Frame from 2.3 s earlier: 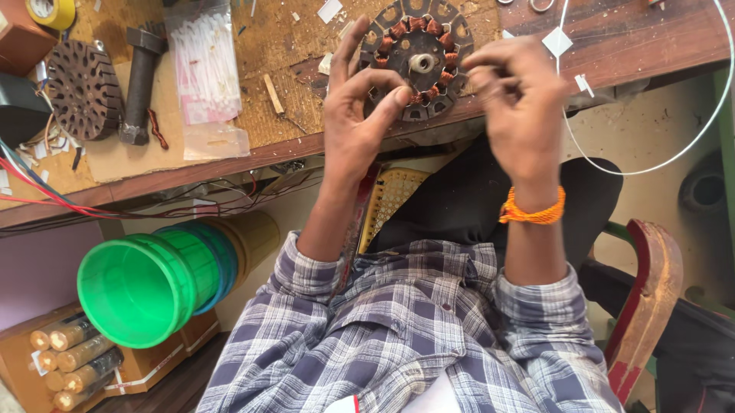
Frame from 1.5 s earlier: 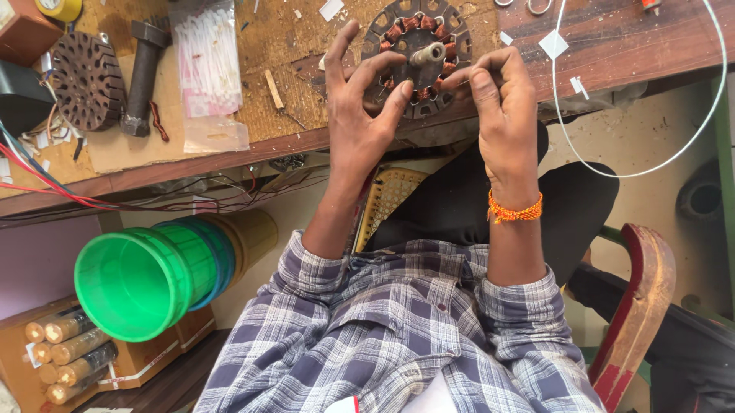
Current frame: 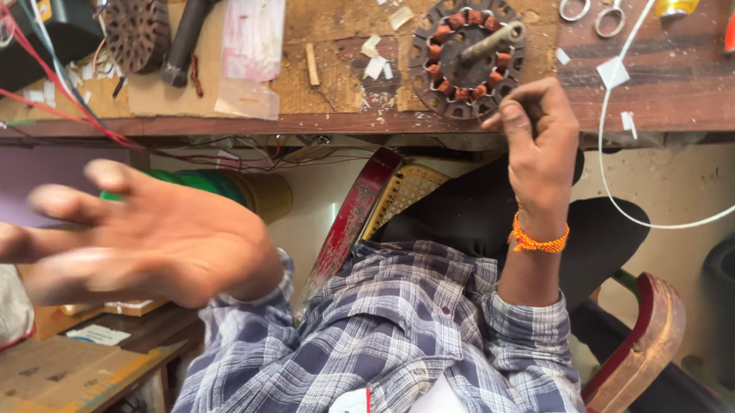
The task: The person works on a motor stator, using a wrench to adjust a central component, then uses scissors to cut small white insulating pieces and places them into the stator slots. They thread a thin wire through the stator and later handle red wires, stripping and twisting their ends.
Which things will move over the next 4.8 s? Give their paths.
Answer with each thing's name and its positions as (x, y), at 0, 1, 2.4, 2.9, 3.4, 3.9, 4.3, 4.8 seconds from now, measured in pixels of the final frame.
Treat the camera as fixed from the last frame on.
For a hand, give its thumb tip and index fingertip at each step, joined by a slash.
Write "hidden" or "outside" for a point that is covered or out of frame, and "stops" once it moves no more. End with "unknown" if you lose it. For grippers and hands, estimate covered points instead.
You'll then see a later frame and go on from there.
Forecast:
steel scissors: (595, 11) (595, 11) (600, 29) (634, 104) (620, 278) (614, 273) (587, 262) (635, 268)
small white insulation piece: hidden (366, 80) (389, 182) (440, 222) (501, 220) (506, 244) (514, 246) (527, 248)
left hand: (159, 240)/(127, 238) (369, 84)/(371, 71) (392, 179)/(398, 172) (441, 226)/(440, 216) (496, 228)/(491, 218) (508, 255)/(504, 249) (499, 266)/(512, 263) (520, 246)/(535, 236)
right hand: (506, 98)/(508, 102) (703, 98)/(696, 102) (588, 119)/(631, 76) (592, 180)/(642, 128) (507, 229)/(525, 218) (508, 254)/(522, 248) (501, 253)/(515, 242) (529, 257)/(543, 243)

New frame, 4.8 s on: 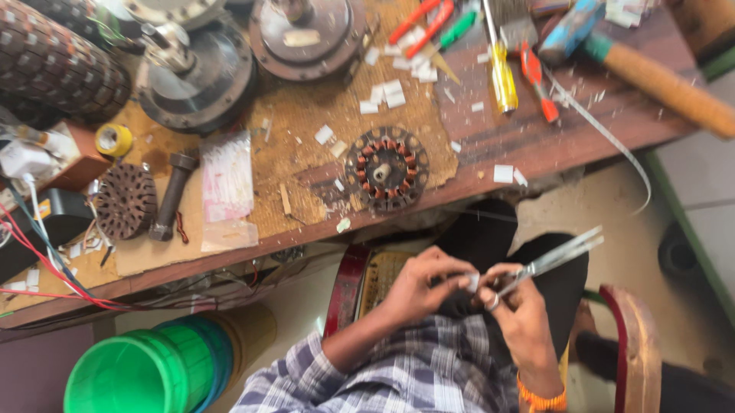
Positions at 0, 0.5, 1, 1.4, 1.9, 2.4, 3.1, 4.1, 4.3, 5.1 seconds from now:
steel scissors: (534, 268) (456, 314) (458, 319) (462, 322) (513, 306) (558, 304) (562, 265) (460, 313) (459, 309) (479, 299)
small white insulation piece: (472, 282) (449, 275) (446, 275) (445, 278) (435, 254) (486, 288) (489, 272) (447, 275) (446, 274) (457, 265)
left hand: (467, 282)/(474, 271) (445, 272)/(446, 265) (443, 270)/(444, 266) (443, 269)/(445, 271) (427, 247)/(432, 244) (477, 287)/(477, 286) (488, 282)/(487, 259) (444, 268)/(446, 268) (443, 266)/(445, 266) (450, 263)/(450, 254)
right hand: (482, 292)/(488, 277) (449, 378)/(434, 336) (456, 382)/(444, 348) (465, 380)/(451, 352) (479, 357)/(475, 327) (485, 295)/(505, 283) (497, 277)/(519, 270) (457, 385)/(443, 343) (457, 377)/(444, 342) (459, 356)/(457, 326)

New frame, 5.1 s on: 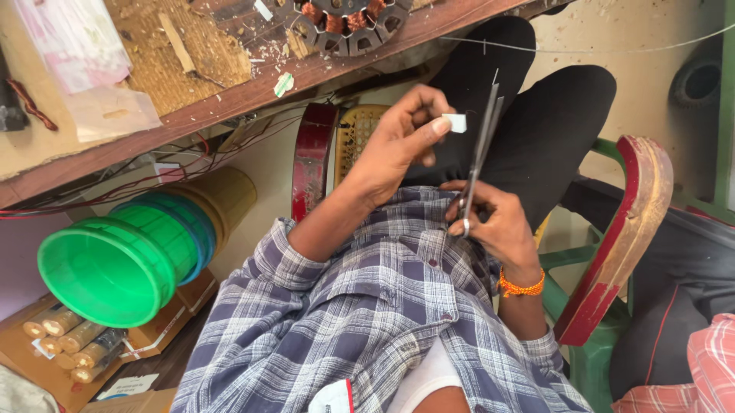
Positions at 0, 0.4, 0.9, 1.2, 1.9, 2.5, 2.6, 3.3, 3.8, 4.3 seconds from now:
round motor stator with copper coils and shaft: (348, 14) (348, 14) (348, 14) (348, 14) (348, 14) (348, 14) (348, 14) (348, 14) (348, 14) outside
steel scissors: (478, 163) (458, 174) (464, 182) (573, 125) outside stops
small white insulation piece: (455, 123) (455, 135) (451, 139) (452, 104) (458, 129) (480, 134) (478, 134) (471, 122) (490, 87) (447, 44)
left hand: (446, 120)/(447, 106) (444, 133)/(452, 126) (447, 131)/(452, 130) (442, 104)/(449, 98) (449, 128)/(448, 125) (473, 138)/(475, 135) (471, 135)/(474, 133) (462, 131)/(461, 115) (401, 101)/(386, 84) outside
right hand: (447, 225)/(446, 190) (441, 236)/(434, 207) (454, 247)/(450, 225) (529, 187)/(526, 153) (519, 64)/(520, 45) (483, 137)/(489, 136) (482, 138)/(486, 135) (473, 118)/(474, 114) (492, 81)/(486, 83) (461, 32)/(460, 28)

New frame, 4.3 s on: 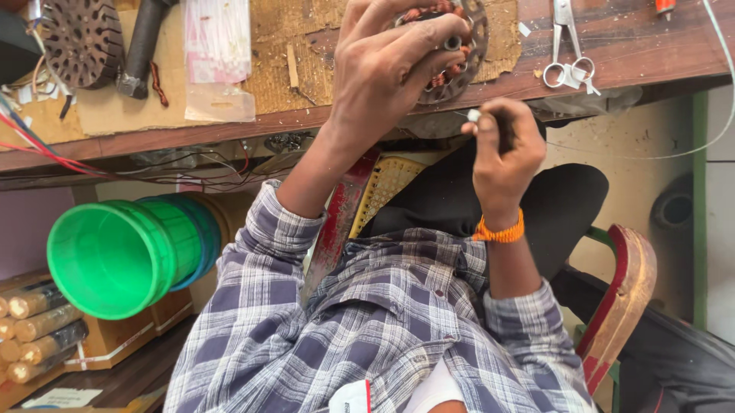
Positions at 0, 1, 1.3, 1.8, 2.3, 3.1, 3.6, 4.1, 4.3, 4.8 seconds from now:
round motor stator with copper coils and shaft: (436, 48) (440, 40) (444, 34) (450, 38) (443, 51) (439, 44) stops
left hand: (459, 55)/(457, 21) (451, 119)/(440, 57) (456, 103)/(454, 63) (451, 100)/(446, 62) (442, 99)/(445, 59) (444, 105)/(449, 69) (451, 109)/(448, 87) (441, 115)/(444, 69) (420, 99)/(410, 40) (386, 56)/(372, 1)
right hand: (485, 110)/(484, 108) (467, 68)/(473, 58) (468, 67)/(474, 55) (463, 70)/(461, 61) (467, 59)/(456, 45) (517, 79)/(533, 94) (522, 126)/(526, 139) (528, 144)/(529, 153) (510, 165)/(511, 173) (541, 160)/(539, 170)

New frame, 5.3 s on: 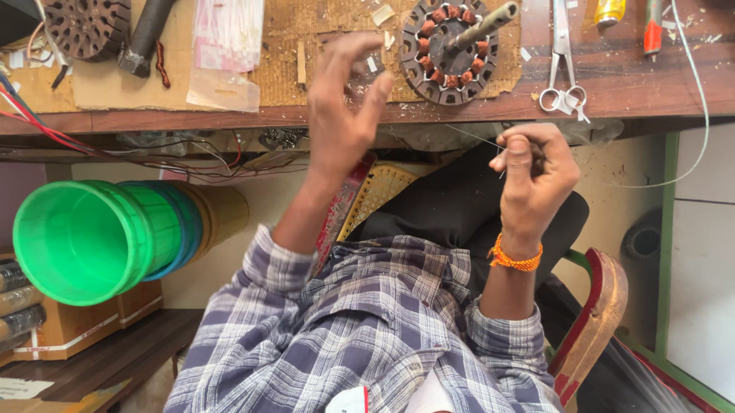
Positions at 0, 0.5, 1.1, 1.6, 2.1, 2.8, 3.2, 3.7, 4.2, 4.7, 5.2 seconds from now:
round motor stator with copper coils and shaft: (449, 49) (449, 49) (449, 49) (449, 49) (449, 49) (438, 57) (436, 54) stops
thin copper wire: hidden hidden (465, 145) (467, 148) (469, 152) (460, 133) (447, 146) (456, 149) hidden hidden hidden
left hand: (389, 75)/(381, 41) (384, 118)/(383, 113) (439, 181)/(446, 139) (442, 172)/(446, 165) (437, 139)/(437, 119) (448, 116)/(453, 60) (464, 112)/(447, 61) (429, 101)/(421, 74) (420, 87)/(414, 83) (403, 73)/(402, 67) (422, 172)/(424, 164)
right hand: (514, 133)/(510, 136) (419, 117)/(430, 79) (488, 162)/(472, 161) (445, 180)/(452, 169) (471, 183)/(472, 185) (493, 186)/(491, 178) (480, 183)/(470, 182) (492, 184)/(481, 185) (506, 185)/(496, 181) (540, 189)/(528, 185) (567, 193)/(552, 189)

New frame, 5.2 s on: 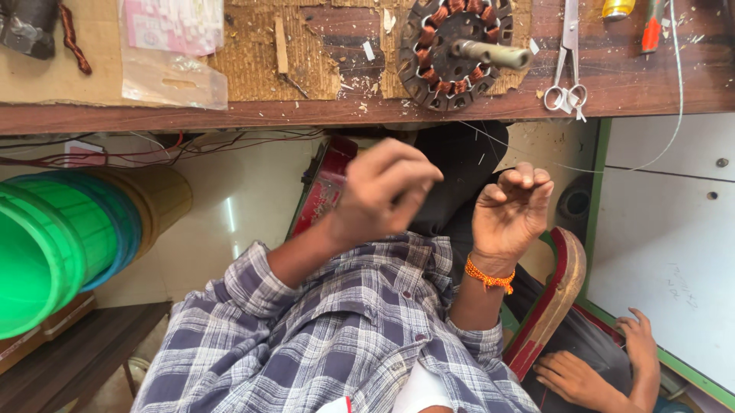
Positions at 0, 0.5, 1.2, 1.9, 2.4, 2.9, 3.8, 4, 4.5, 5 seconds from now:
thin copper wire: hidden hidden hidden (486, 137) (488, 150) (472, 148) (468, 151) (471, 151) (476, 150) (482, 149)
left hand: (427, 178)/(432, 173) (446, 100)/(454, 17) (491, 76)/(509, 43) (482, 80)/(507, 36) (420, 166)/(422, 159) (425, 90)/(432, 80) (342, 93)/(348, 82) (350, 108)/(358, 99) (439, 197)/(445, 190) (425, 114)/(434, 79)
right hand: (552, 188)/(540, 184) (547, 186)/(537, 180) (576, 178)/(562, 177) (561, 189)/(547, 188) (555, 192)/(541, 187) (531, 201)/(515, 198) (530, 201)/(516, 198) (548, 192)/(534, 192) (560, 191)/(544, 191) (546, 194)/(530, 193)

